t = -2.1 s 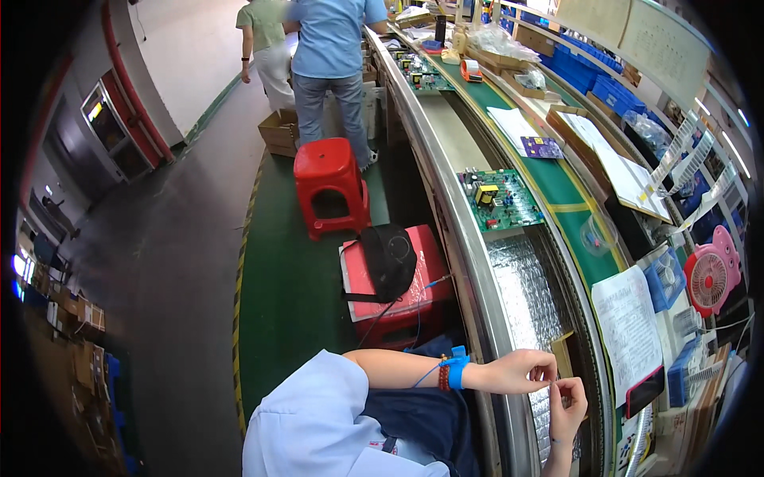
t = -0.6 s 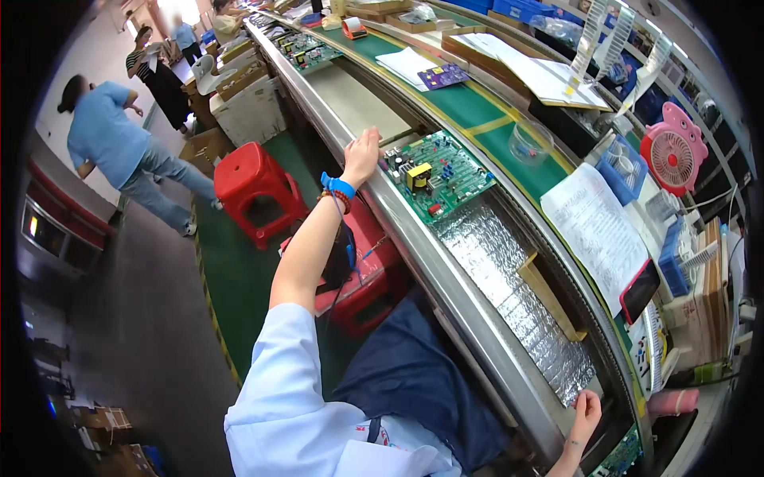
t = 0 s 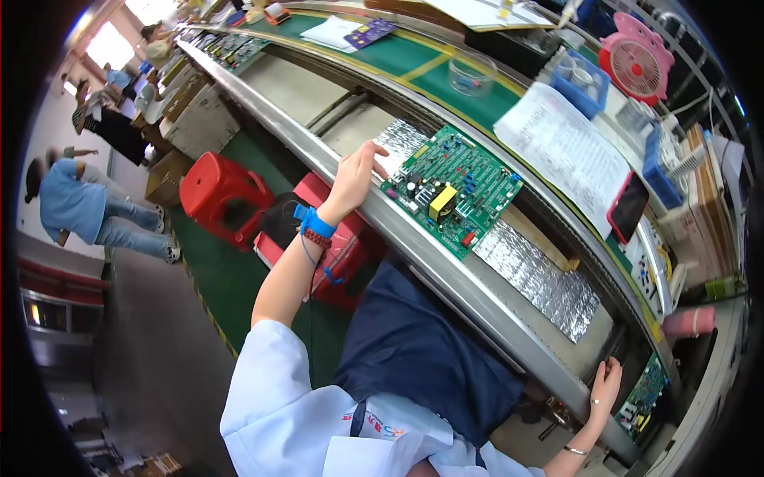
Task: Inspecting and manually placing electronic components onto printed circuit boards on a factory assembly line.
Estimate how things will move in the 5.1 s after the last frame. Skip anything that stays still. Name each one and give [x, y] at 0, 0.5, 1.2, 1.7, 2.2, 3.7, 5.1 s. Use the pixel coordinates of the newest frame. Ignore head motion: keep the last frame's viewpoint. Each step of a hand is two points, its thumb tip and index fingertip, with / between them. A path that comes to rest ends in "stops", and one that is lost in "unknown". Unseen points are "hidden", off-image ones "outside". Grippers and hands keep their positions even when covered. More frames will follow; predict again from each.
green circuit board with yellow transformer: [452, 191] [499, 219] [502, 225] stops
green circuit board with yellow transformer: [642, 396] [645, 397] [646, 399] [651, 407] [657, 415] hidden hidden
left hand: [369, 143]/[385, 154] [454, 234]/[470, 213] [467, 254]/[488, 231] [421, 255]/[434, 246] [437, 268]/[451, 259] [437, 250]/[448, 235] [448, 281]/[461, 273]
right hand: [604, 365]/[610, 360] [614, 381]/[623, 380] [622, 382]/[631, 383] [629, 390]/[637, 394] [639, 402]/[642, 412] [516, 259]/[513, 236] [563, 271]/[567, 267]

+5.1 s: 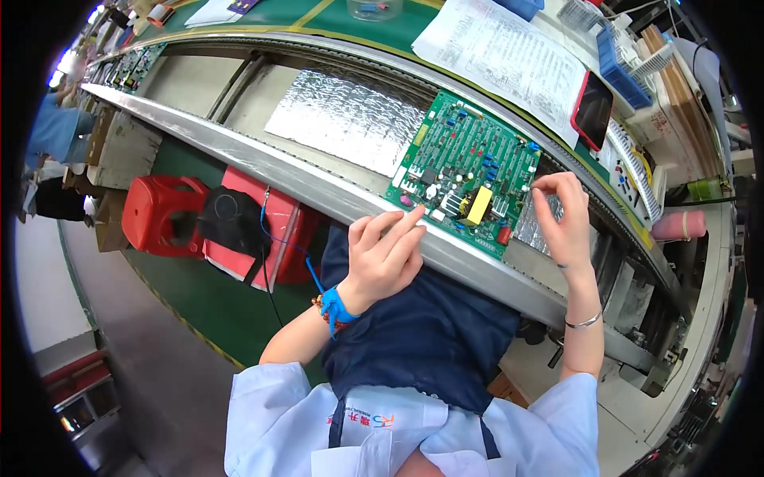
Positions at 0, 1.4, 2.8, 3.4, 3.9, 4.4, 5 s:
green circuit board with yellow transformer: [466, 174] [466, 174] [466, 174] [466, 174] [506, 185] [489, 172] [491, 163]
left hand: [405, 238]/[417, 227] [457, 267]/[477, 257] [479, 286]/[502, 276] [475, 256]/[495, 238] [459, 193]/[486, 172] [435, 68]/[443, 63] [434, 73]/[442, 68]
right hand: [536, 196]/[539, 191] [542, 213]/[543, 209] [521, 236]/[525, 230] [536, 241]/[536, 234] [533, 261]/[524, 241] [540, 254]/[532, 242] [529, 207]/[510, 197]

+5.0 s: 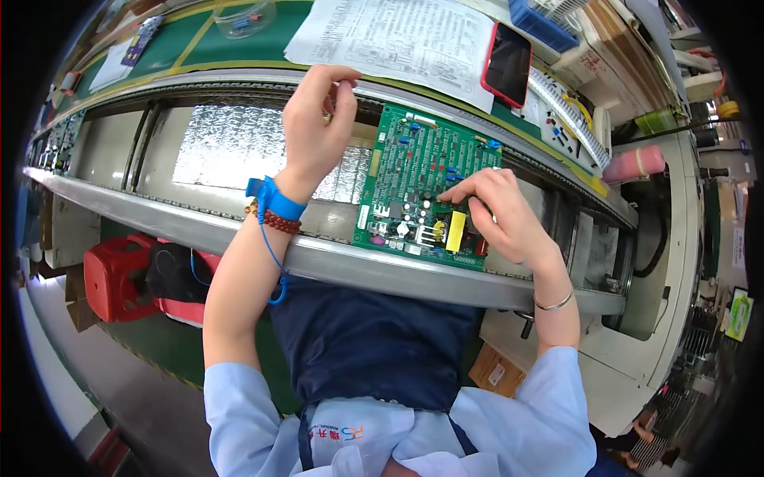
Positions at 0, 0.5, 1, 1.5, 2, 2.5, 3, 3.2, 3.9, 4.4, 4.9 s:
green circuit board with yellow transformer: [430, 185] [436, 181] [439, 182] [443, 181] [451, 184] stops
left hand: [348, 84]/[356, 77] [336, 86]/[345, 78] [317, 84]/[327, 77] [309, 84]/[319, 76] [304, 84]/[315, 76] [302, 84]/[313, 77] [309, 84]/[318, 78] stops
right hand: [479, 204]/[456, 199] [499, 211]/[504, 203] [485, 205]/[486, 198] [485, 208]/[486, 203] [490, 199]/[484, 194] [488, 191]/[477, 183] [483, 179]/[470, 168] [488, 179]/[474, 175] [487, 183]/[473, 177] [498, 175]/[488, 153] [556, 159]/[548, 150]

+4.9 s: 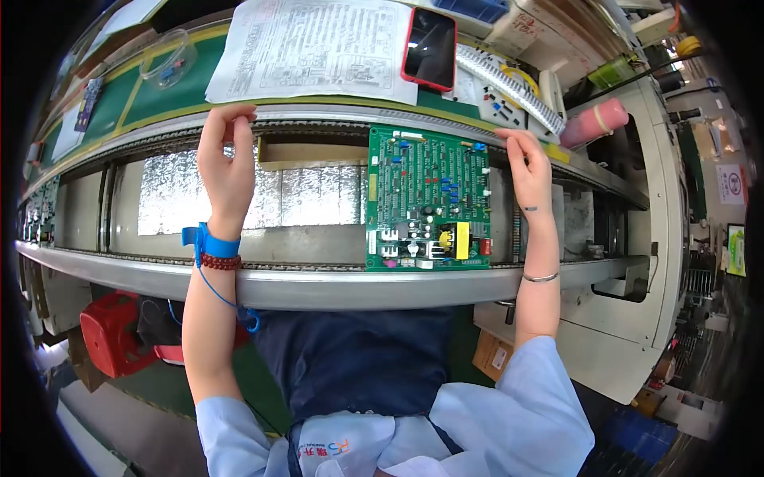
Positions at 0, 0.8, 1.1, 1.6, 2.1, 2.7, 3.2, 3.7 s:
green circuit board with yellow transformer: [430, 197] [430, 197] [430, 197] [430, 197] [430, 197] [462, 196] [481, 198] [531, 209]
right hand: [511, 139]/[501, 132] [476, 158]/[468, 139] [458, 159]/[449, 141] [449, 162]/[438, 146] [442, 161]/[428, 141] [379, 248]/[372, 224] [401, 242]/[406, 228] [463, 231]/[471, 219]

